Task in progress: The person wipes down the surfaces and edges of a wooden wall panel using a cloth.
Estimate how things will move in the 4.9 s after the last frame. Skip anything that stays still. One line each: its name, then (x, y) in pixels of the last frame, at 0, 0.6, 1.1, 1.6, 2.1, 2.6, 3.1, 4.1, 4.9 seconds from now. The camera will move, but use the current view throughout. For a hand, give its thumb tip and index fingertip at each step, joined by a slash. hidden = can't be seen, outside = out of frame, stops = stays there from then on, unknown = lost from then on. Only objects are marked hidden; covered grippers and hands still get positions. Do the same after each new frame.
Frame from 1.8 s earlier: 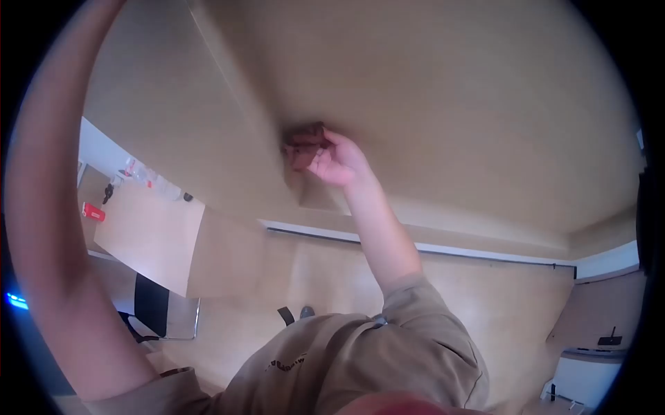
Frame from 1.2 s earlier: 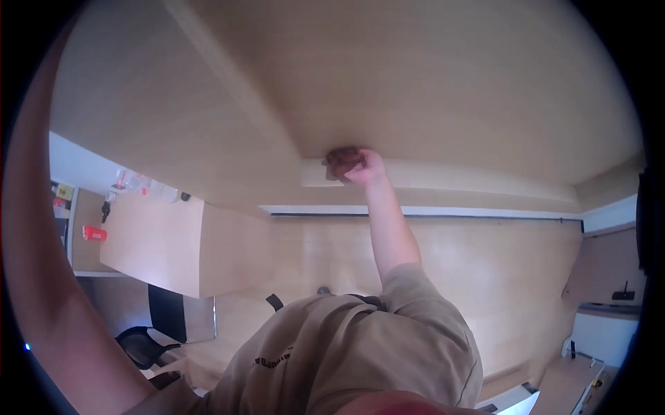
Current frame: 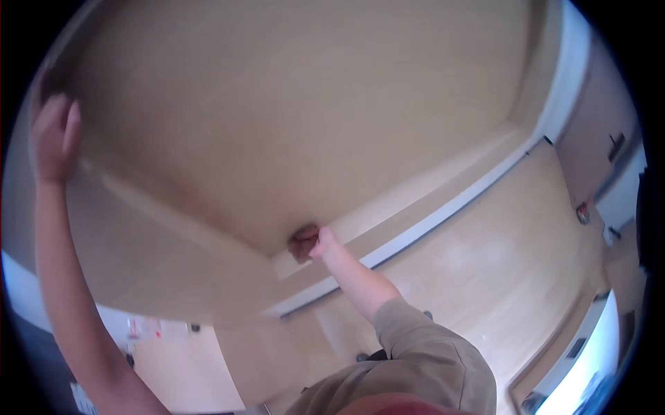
brown cloth: (302, 243) (480, 3) outside outside outside outside outside (486, 4) (487, 6)
left hand: (69, 101)/(63, 101) (152, 94)/(145, 60) (422, 10)/outside (448, 21)/outside (456, 19)/outside (443, 16)/outside (441, 13)/outside (437, 14)/outside (432, 15)/outside
right hand: (310, 223)/(300, 225) (469, 9)/outside outside outside outside outside outside (478, 17)/(479, 1) (479, 15)/(479, 1)

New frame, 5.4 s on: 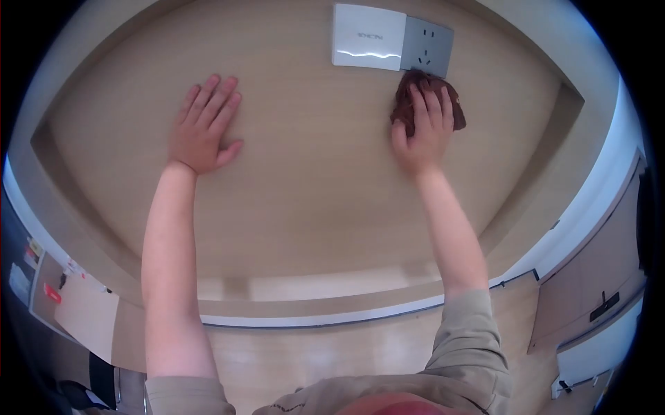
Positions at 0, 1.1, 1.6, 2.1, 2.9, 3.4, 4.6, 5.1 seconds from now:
brown cloth: (427, 103) (359, 92) (345, 95) (344, 156) (342, 209) (360, 115) (412, 117) (360, 261)
left hand: (235, 137)/(238, 92) (295, 108)/(307, 58) (318, 86)/(351, 46) unknown
right hand: (396, 118)/(403, 87) (351, 126)/(336, 91) (333, 124)/(318, 92) unknown

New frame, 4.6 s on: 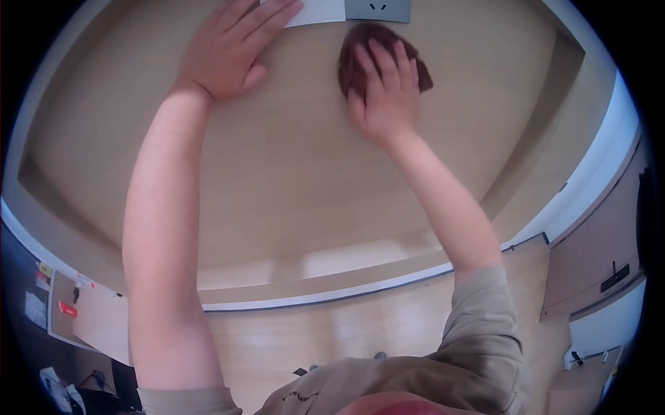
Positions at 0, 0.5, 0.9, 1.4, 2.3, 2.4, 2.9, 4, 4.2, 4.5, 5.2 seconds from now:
brown cloth: (381, 63) (353, 241) (386, 145) outside outside outside (538, 36) (508, 23) (435, 5) (536, 60) (528, 78)
left hand: (264, 58)/(296, 1) (260, 51)/outside (242, 60)/(285, 6) (245, 56)/(286, 6) (301, 42)/outside (347, 29)/outside (380, 20)/outside (378, 21)/outside (376, 20)/outside (372, 20)/outside (384, 20)/outside
right hand: (352, 94)/(354, 53) (350, 253)/(339, 243) (374, 174)/(368, 138) outside (439, 2)/outside (465, 9)/outside (528, 33)/(540, 26) (491, 17)/(503, 7) (419, 22)/outside (526, 58)/(539, 53) (509, 74)/(530, 67)

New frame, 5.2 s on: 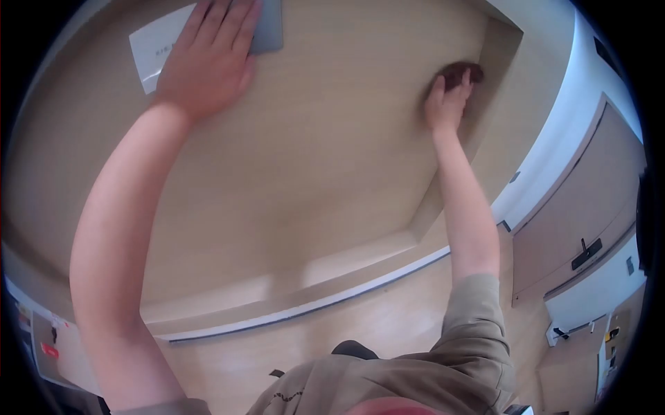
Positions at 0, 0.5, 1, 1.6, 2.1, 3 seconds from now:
brown cloth: (456, 79) (342, 88) (442, 106) (282, 155) (436, 145) (371, 167)
left hand: (246, 55)/(249, 1) (239, 58)/(250, 5) (239, 57)/(236, 6) (244, 58)/(239, 5) (260, 51)/(254, 6) (268, 32)/(269, 3)
right hand: (432, 77)/(460, 65) (326, 102)/(336, 54) (431, 101)/(439, 88) (289, 182)/(272, 153) (425, 150)/(451, 135) (361, 177)/(366, 155)

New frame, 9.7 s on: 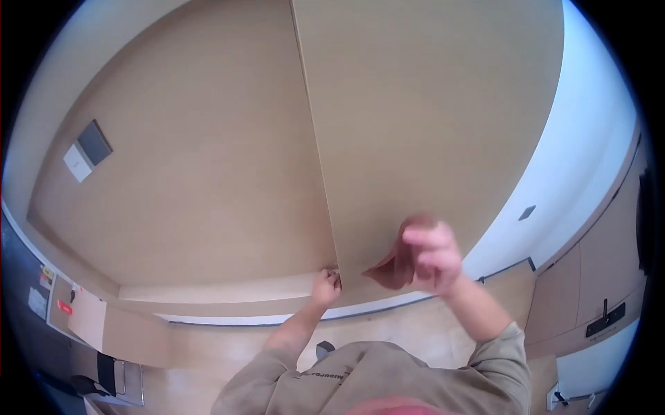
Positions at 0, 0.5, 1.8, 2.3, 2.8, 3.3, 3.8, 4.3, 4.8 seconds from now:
brown cloth: (403, 256) (371, 74) (425, 67) (493, 82) (525, 103) (384, 80) (524, 105) (499, 95) (353, 88)
small silver screw: hidden hidden hidden hidden hidden (329, 243) (330, 200) (333, 192) hidden
left hand: (337, 280)/(338, 277) (338, 280)/(338, 275) (337, 286)/(338, 283) (332, 283)/(334, 283) (325, 257)/(325, 256) (317, 230)/(319, 228) (310, 187)/(307, 177) (319, 190)/(314, 174) (272, 219)/(281, 230)
right hand: (409, 255)/(417, 256) (312, 32)/outside (366, 18)/outside (467, 35)/outside (510, 42)/(538, 30) (311, 36)/outside (529, 45)/(551, 40) (484, 26)/(519, 18) (279, 39)/outside

